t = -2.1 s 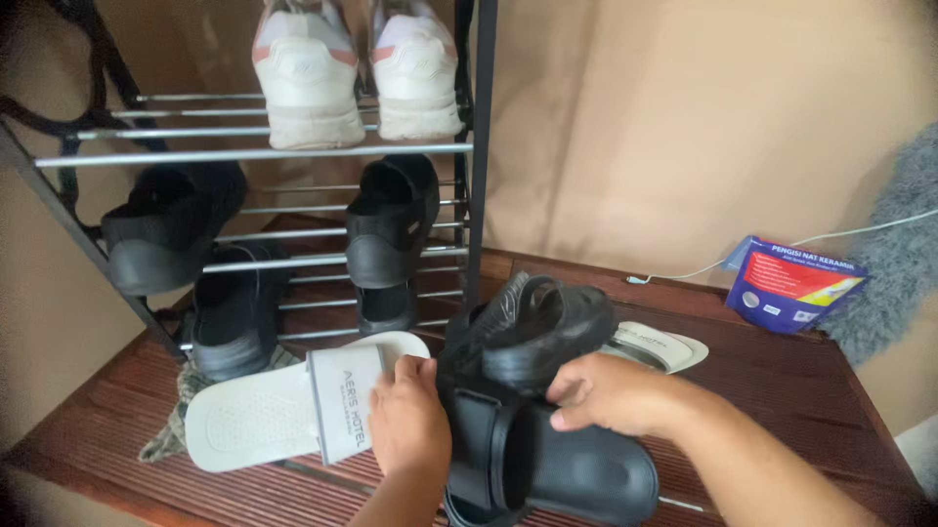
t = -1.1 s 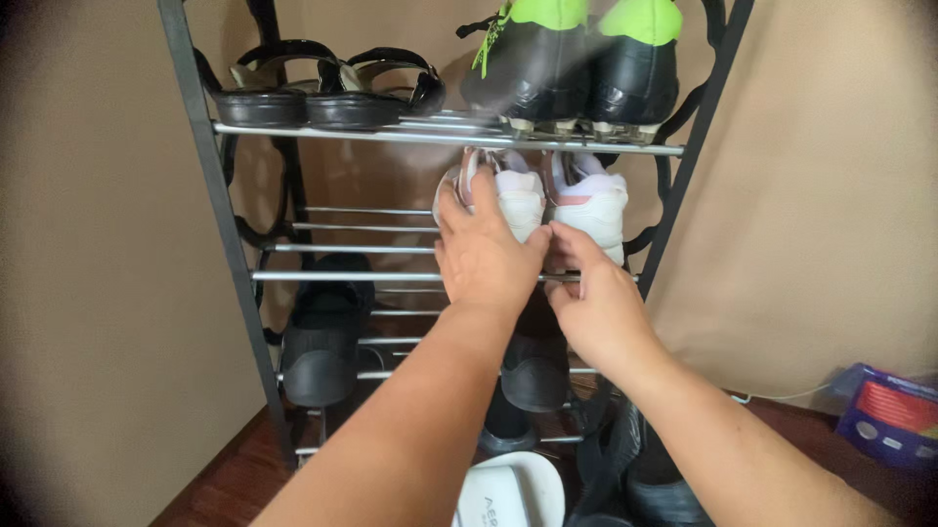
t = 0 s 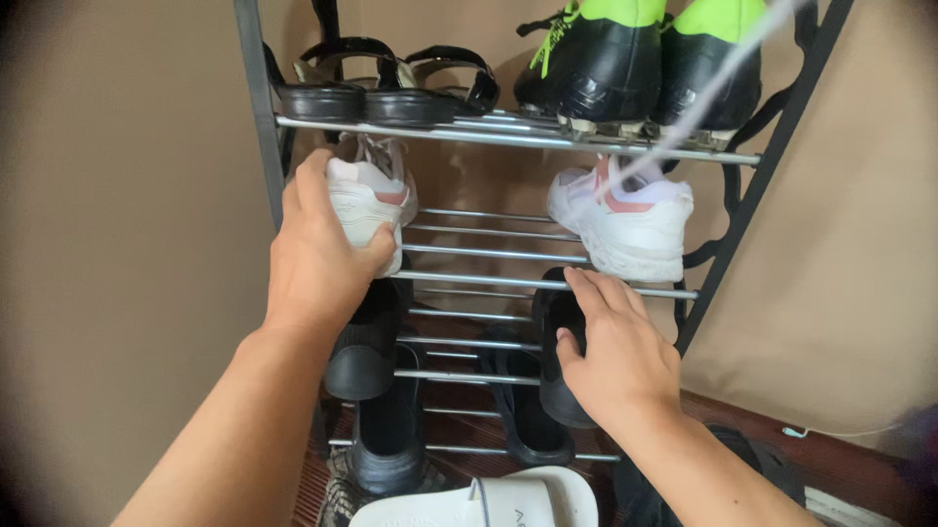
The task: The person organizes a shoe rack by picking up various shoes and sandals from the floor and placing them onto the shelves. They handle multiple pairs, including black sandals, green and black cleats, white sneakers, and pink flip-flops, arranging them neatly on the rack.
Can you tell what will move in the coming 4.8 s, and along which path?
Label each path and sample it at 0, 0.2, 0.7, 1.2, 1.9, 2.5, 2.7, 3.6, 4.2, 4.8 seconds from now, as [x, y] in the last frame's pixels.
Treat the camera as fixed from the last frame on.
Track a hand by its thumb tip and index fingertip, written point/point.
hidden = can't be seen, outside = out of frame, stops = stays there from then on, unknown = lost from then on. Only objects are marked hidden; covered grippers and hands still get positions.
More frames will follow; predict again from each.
white sneaker with pink trim: [627, 220] [627, 220] [634, 217] [604, 214] [508, 210] [471, 207] [468, 209] stops
left hand: [392, 234]/[323, 151] [386, 238]/[317, 147] [502, 308]/[468, 239] [471, 335]/[469, 252] [470, 318]/[464, 260] [409, 273]/[341, 172] [409, 278]/[343, 178] [408, 274]/[330, 189] [414, 275]/[329, 195] [414, 276]/[325, 204]
right hand: [564, 334]/[572, 262] [570, 338]/[576, 265] [630, 271]/[707, 206] [580, 251]/[664, 192] [482, 250]/[557, 181] [446, 256]/[507, 182] [445, 260]/[506, 179] [439, 266]/[503, 180] [429, 277]/[521, 194] [435, 281]/[522, 192]

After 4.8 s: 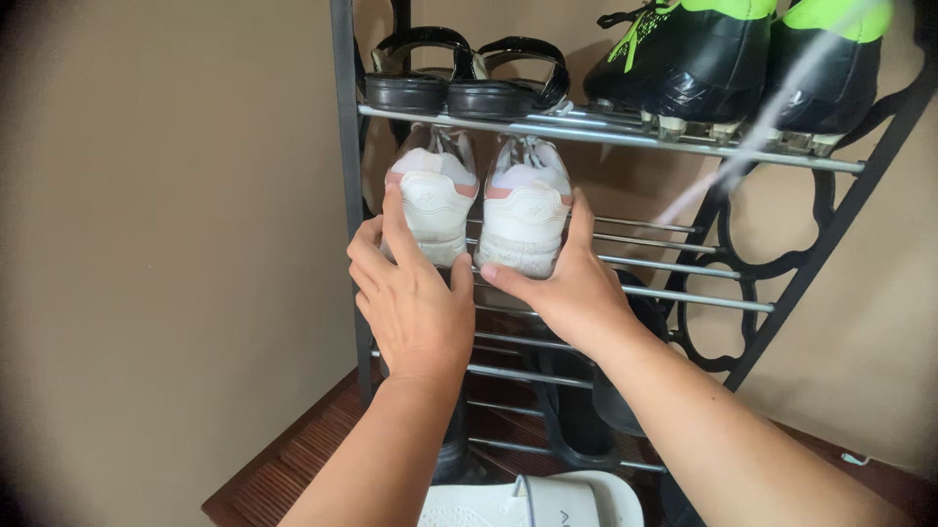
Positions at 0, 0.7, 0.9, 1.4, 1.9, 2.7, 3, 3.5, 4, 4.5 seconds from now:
black slip-on shoe: [623, 366] [623, 366] [623, 366] [623, 366] [623, 366] [704, 427] [801, 489] [890, 353] [785, 261] [745, 231]
left hand: [465, 268]/[383, 187] [457, 272]/[370, 201] [471, 314]/[406, 238] [713, 450]/[716, 360] [546, 457]/[552, 406] [574, 439]/[546, 403] [591, 399]/[521, 376] [745, 293]/[646, 235] [789, 340]/[693, 238] [727, 317]/[696, 216]
right hand: [488, 274]/[582, 186] [532, 300]/[585, 214] [616, 344]/[631, 288] [859, 472]/[852, 445] [703, 408]/[699, 378] [690, 401]/[647, 422] [849, 492]/[737, 426] outside/[822, 352] [792, 241]/[743, 259] [715, 288]/[729, 243]

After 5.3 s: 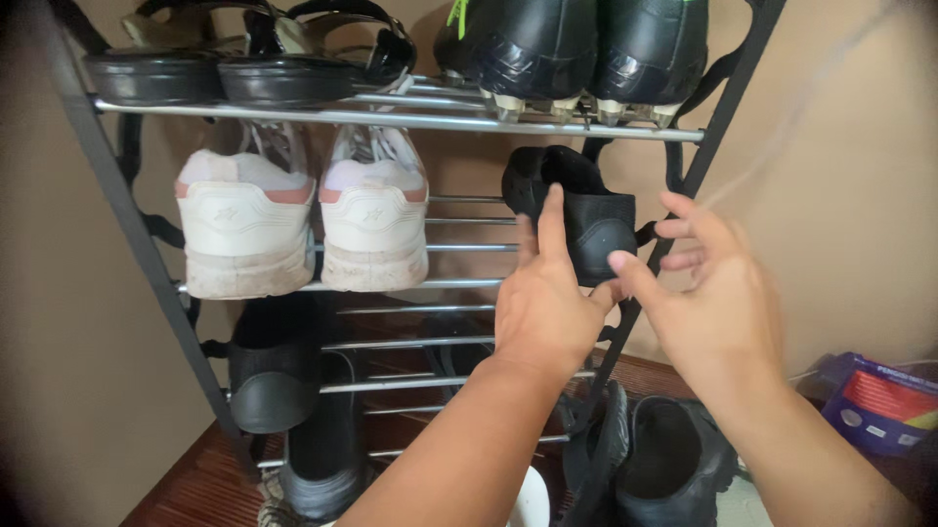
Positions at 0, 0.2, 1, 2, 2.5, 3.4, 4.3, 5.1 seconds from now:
white sneaker with pink trim: [374, 214] [374, 214] [374, 214] [382, 201] [357, 233] stops
black slip-on shoe: [575, 209] [577, 208] [582, 217] [568, 240] stops
black strappy sandal: [311, 62] [311, 62] [311, 62] [311, 62] [311, 62] [311, 62] [374, 47] [364, 38]
left hand: [622, 288]/[549, 185] [615, 289]/[578, 171] [599, 324]/[574, 196] [405, 257]/[334, 155] [595, 60]/outside [97, 118]/outside [389, 82]/[344, 45] [411, 91]/[383, 80]
right hand: [615, 263]/[666, 194] [596, 276]/[638, 199] [598, 276]/[640, 204] [430, 296]/[421, 204] [638, 91]/outside [689, 156]/[812, 33] [577, 130]/[613, 15] [546, 153]/[630, 1]

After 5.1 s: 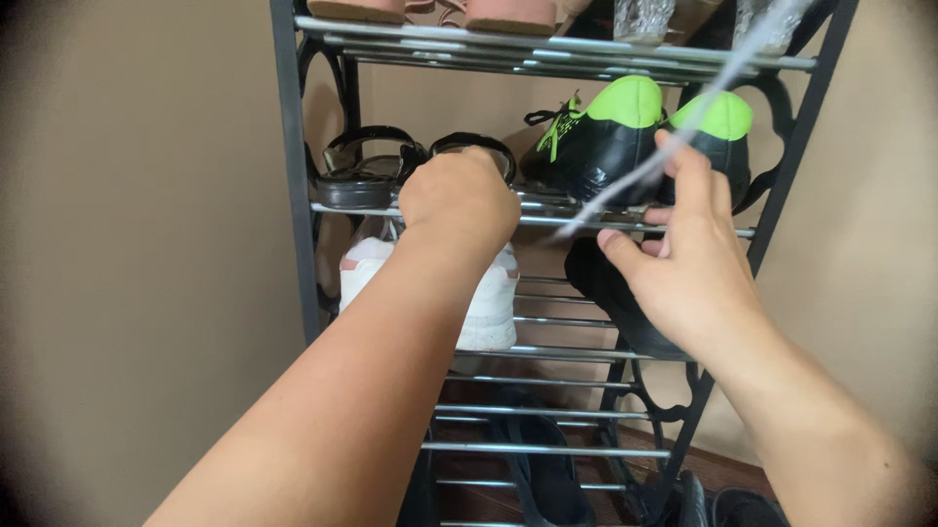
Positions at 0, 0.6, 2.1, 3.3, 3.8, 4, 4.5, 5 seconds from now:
pink flip-flop: [359, 10] [359, 10] outside [302, 78] [408, 248] [487, 351] outside [509, 456]
pink flip-flop: [509, 15] [509, 15] [514, 7] hidden [646, 264] [722, 345] [933, 505] [847, 490]
left hand: [502, 192]/[479, 183] [497, 205]/[454, 171] outside [253, 98]/[357, 135] [445, 343]/[496, 359] [566, 461]/[584, 447] outside [518, 513]/[535, 521]
right hand: [608, 238]/[669, 136] [641, 198]/[663, 120] outside/[509, 26] outside/[686, 5] [689, 383]/[745, 284] [772, 471]/[817, 356] outside outside

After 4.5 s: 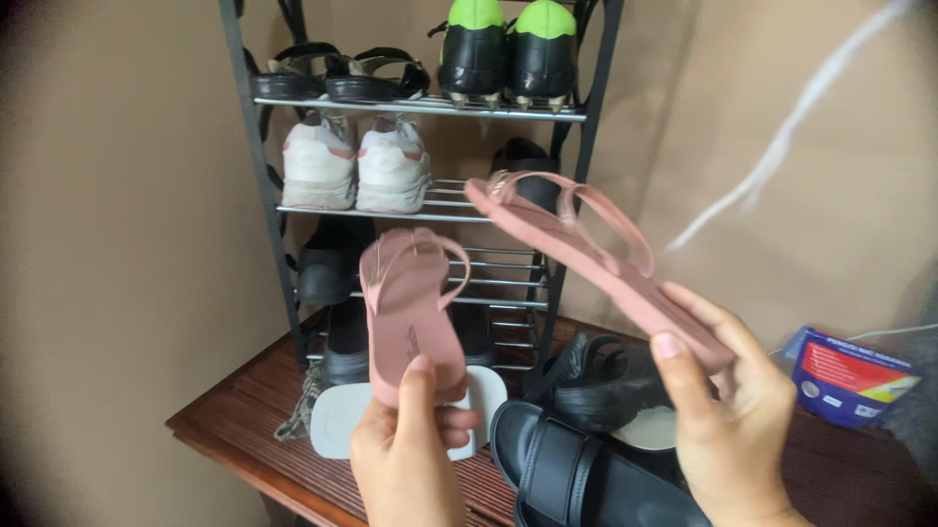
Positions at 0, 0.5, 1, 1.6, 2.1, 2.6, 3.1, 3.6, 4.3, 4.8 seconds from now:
pink flip-flop: [412, 315] [414, 303] [435, 284] [442, 274] [441, 265] [441, 265] [441, 258] [436, 261] [444, 272] [461, 268]
pink flip-flop: [598, 268] [596, 290] [572, 280] [559, 284] [551, 296] [519, 324] [513, 271] [506, 273] [485, 261] [499, 259]
left hand: [418, 364]/[444, 372] [415, 336]/[435, 351] [438, 315]/[453, 328] [437, 292]/[456, 314] [452, 271]/[488, 292] [488, 291]/[503, 292] [451, 309]/[451, 263] [427, 334]/[445, 286] [454, 304]/[434, 287] [487, 313]/[462, 296]
right hand: [660, 337]/[672, 291] [685, 354]/[671, 335] [652, 345]/[650, 327] [634, 340]/[634, 321] [597, 355]/[609, 325] [575, 360]/[563, 364] [535, 297]/[538, 296] [524, 313]/[539, 315] [494, 322]/[493, 288] [504, 319]/[503, 284]

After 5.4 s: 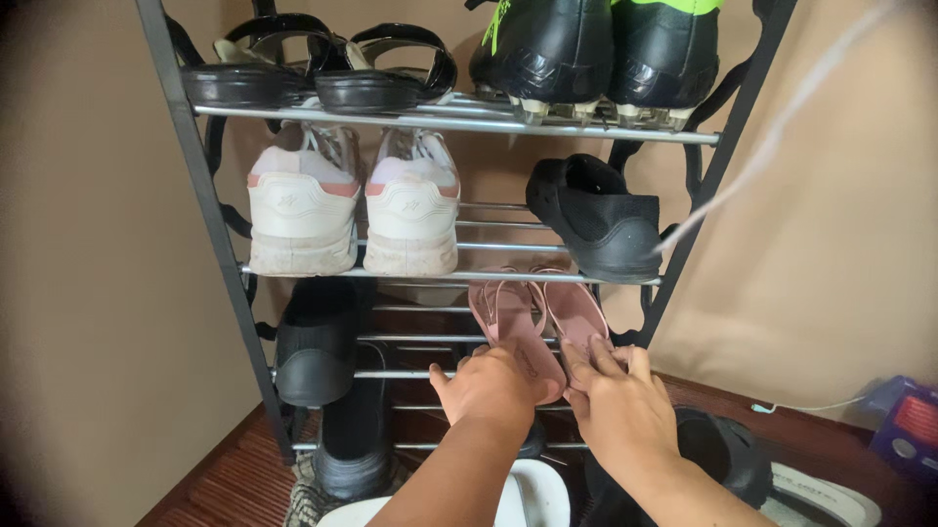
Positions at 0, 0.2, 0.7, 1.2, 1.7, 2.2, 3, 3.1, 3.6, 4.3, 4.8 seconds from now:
black rubber clog: [721, 457] [721, 457] [721, 457] [721, 457] [721, 457] [721, 457] [721, 457] [721, 457] [711, 442] [734, 446] outside
left hand: [550, 391]/[509, 371] [546, 389]/[507, 364] [546, 396]/[512, 369] [414, 482]/[406, 473] [449, 488]/[445, 479] [368, 465]/[358, 445] [449, 450]/[424, 412] [516, 468]/[507, 418] [609, 469]/[617, 472] [613, 468]/[617, 486] [549, 491]/[589, 517]
right hand: [574, 397]/[564, 339] [574, 398]/[564, 340] [569, 400]/[563, 340] [487, 406]/[478, 379] [532, 400]/[530, 336] [540, 462]/[525, 440] [616, 481]/[607, 457] [647, 471]/[647, 449] [645, 494]/[682, 464] [729, 415]/[720, 432] outside

